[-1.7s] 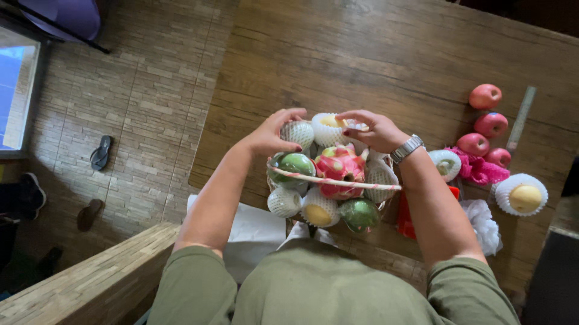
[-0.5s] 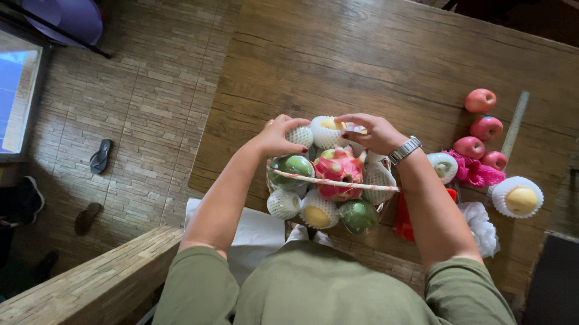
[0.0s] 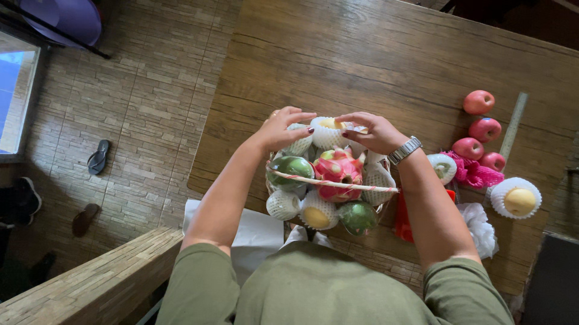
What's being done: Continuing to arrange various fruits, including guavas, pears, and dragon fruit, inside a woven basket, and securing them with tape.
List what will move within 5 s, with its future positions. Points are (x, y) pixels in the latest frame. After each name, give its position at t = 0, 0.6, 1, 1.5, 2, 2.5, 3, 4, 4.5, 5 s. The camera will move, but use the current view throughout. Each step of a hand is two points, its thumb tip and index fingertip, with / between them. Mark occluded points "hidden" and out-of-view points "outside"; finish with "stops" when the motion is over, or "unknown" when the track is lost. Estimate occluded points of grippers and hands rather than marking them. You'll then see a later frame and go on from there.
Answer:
red tape dispenser: (405, 217) (405, 217) (405, 217) (405, 217) (405, 217) (405, 217) (405, 217) (405, 217) (424, 209) (440, 219)
long green fruit in white plastic bag: hidden (424, 150) (424, 150) (424, 150) (424, 150) (424, 150) (399, 140) (438, 129) stops
yellow pear in white foam net: (327, 131) (335, 132) (335, 133) stops
left hand: (312, 132)/(315, 117) (331, 138)/(337, 121) (330, 140)/(336, 123) (331, 138)/(337, 122) (332, 124)/(337, 124) stops
right hand: (342, 135)/(337, 120) (363, 145)/(360, 120) (370, 157)/(371, 127) (370, 154)/(374, 122) (385, 132)/(368, 123) (437, 202)/(458, 188) (390, 161)/(403, 141) (431, 222)/(471, 208) (408, 223)/(449, 208) (431, 234)/(433, 234)

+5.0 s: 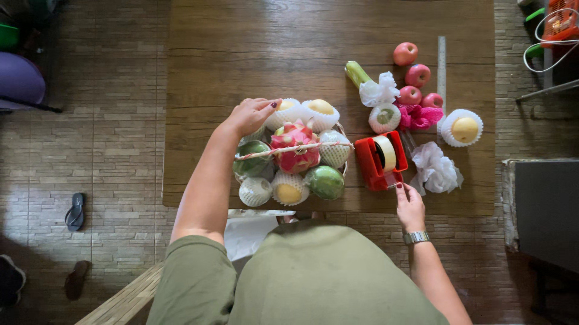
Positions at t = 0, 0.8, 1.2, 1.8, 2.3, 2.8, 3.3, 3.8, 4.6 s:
right hand: (398, 184)/(401, 184) (392, 176)/(394, 177) (392, 177)/(395, 180) (401, 171)/(409, 173) (353, 124)/(348, 119) (415, 164)/(428, 161) (392, 177)/(395, 181) stops

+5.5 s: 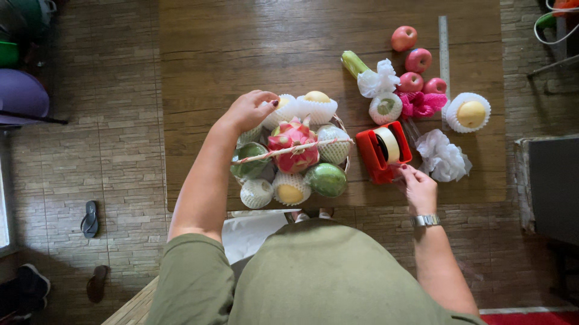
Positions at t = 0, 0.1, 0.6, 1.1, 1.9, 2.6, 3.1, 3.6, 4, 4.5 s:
red tape dispenser: (384, 152) (384, 152) (384, 152) (384, 152) (362, 79) (314, 83) stops
right hand: (400, 164)/(399, 170) (407, 163)/(401, 170) (397, 172)/(401, 168) (382, 170)/(419, 145) (355, 103)/(384, 56) (316, 82)/(316, 59) (318, 79)/(321, 53) (335, 75)/(337, 54) (336, 77)/(337, 57) (339, 74)/(338, 59)

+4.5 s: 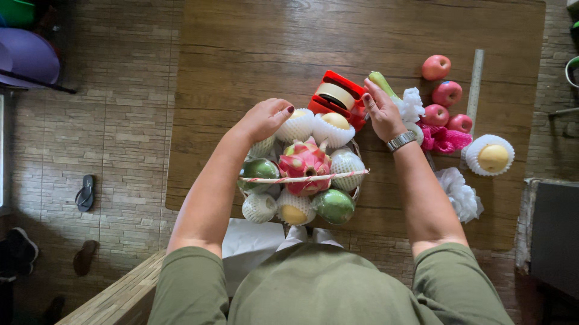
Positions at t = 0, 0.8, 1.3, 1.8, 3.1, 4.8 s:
strip of clear tape: hidden hidden hidden (353, 108) (515, 189) (414, 67)
left hand: (291, 110)/(292, 110) (280, 124)/(287, 106) (381, 137)/(387, 135) (348, 111)/(358, 106) (365, 106)/(370, 103) unknown
right hand: (364, 95)/(365, 79) (363, 106)/(363, 101) (359, 108)/(358, 104) (360, 109)/(360, 105) unknown

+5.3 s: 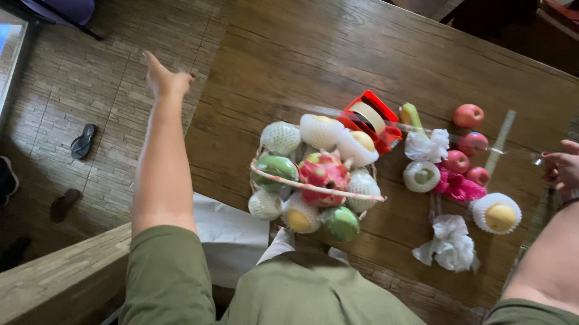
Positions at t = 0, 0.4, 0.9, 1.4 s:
strip of clear tape: (362, 120) (365, 123) (350, 116) (335, 110)
left hand: (192, 76)/(142, 52) (199, 74)/(157, 49) (190, 128)/(147, 103) (225, 190)/(196, 189)
right hand: (546, 156)/(563, 142) (540, 162)/(555, 149) (526, 177)/(538, 161) (520, 181)/(533, 165)

